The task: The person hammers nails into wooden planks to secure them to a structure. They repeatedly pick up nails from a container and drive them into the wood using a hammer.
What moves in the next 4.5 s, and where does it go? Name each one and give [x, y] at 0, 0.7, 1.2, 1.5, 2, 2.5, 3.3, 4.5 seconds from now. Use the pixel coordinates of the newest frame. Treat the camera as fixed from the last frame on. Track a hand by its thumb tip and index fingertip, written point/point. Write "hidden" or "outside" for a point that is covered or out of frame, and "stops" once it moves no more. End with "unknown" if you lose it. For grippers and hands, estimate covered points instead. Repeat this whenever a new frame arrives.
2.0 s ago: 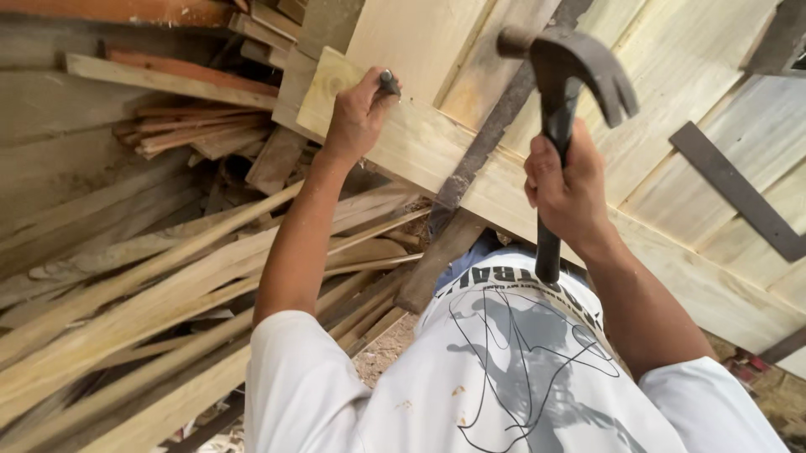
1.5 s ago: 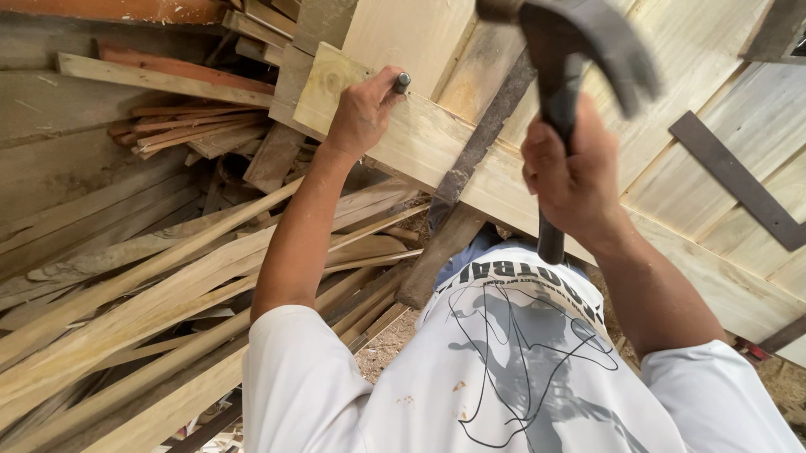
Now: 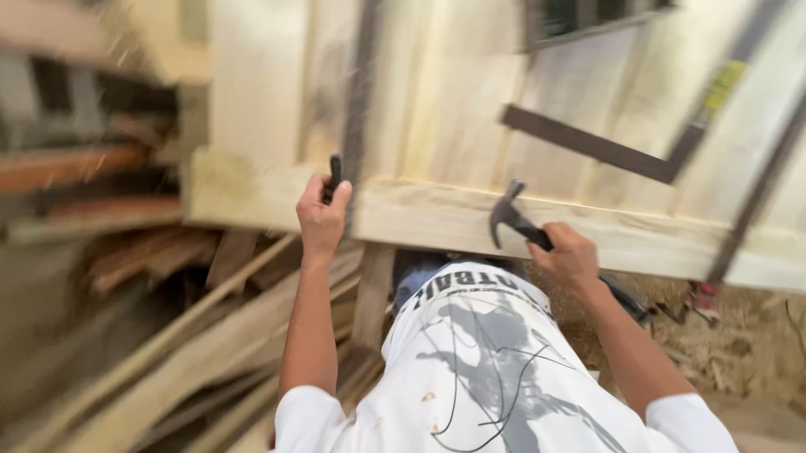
claw hammer with black handle: [544, 239] [642, 240] [673, 166] [645, 4] [634, 60] stops
small dark metal nail punch: [334, 176] outside hidden hidden hidden hidden hidden hidden
left hand: [344, 183]/[338, 187] outside [530, 139]/[524, 144] [503, 193]/[501, 192] [495, 197]/[497, 192] [498, 193]/[495, 187] [607, 232]/[595, 198] [464, 199]/[451, 177]
right hand: [531, 242]/[543, 235] [605, 241]/[616, 231] [625, 164]/[639, 156] [605, 20]/[621, 7] [563, 272]/[561, 275] [553, 365]/[543, 366] [656, 369]/[647, 370] [620, 303]/[611, 305]

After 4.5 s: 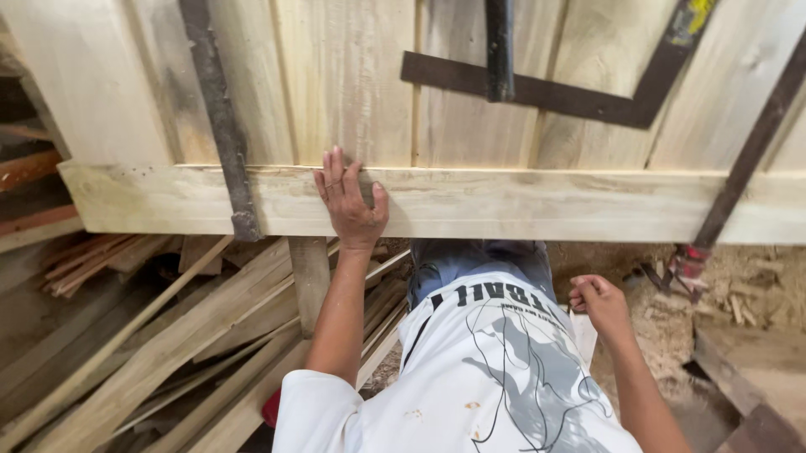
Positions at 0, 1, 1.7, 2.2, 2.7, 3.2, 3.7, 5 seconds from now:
claw hammer with black handle: [499, 25] outside [677, 192] [642, 183] [660, 174] [643, 182] [635, 183] [630, 187]
left hand: [376, 186]/[356, 162] [369, 182]/[352, 162] outside outside outside/[397, 12] [455, 207]/[453, 199] [416, 211]/[415, 211] [359, 170]/[356, 167]
right hand: [583, 280]/[575, 282] outside [638, 194]/[646, 193] [613, 191]/[623, 189] [618, 182]/[622, 183] [615, 180]/[615, 193] [615, 176]/[614, 192] [614, 172]/[615, 183]

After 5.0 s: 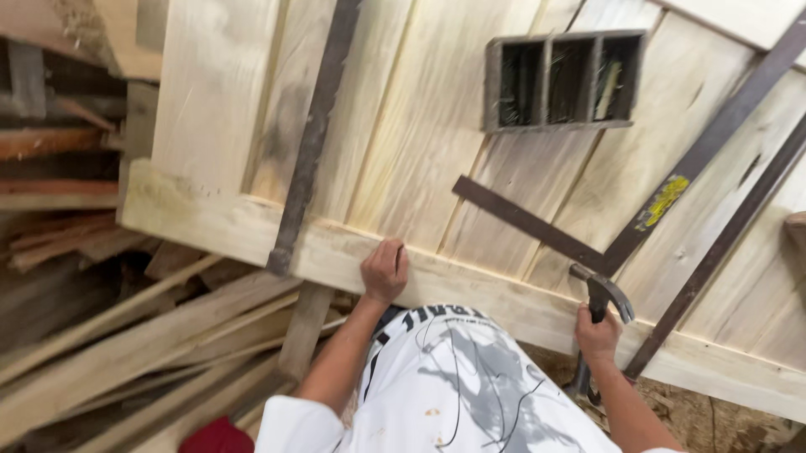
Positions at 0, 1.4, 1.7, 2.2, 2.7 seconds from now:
claw hammer with black handle: [596, 321] [576, 321] stops
left hand: [403, 249]/[401, 246] [399, 270]/[397, 267] stops
right hand: [582, 304]/[581, 312] [563, 306]/[561, 317] stops

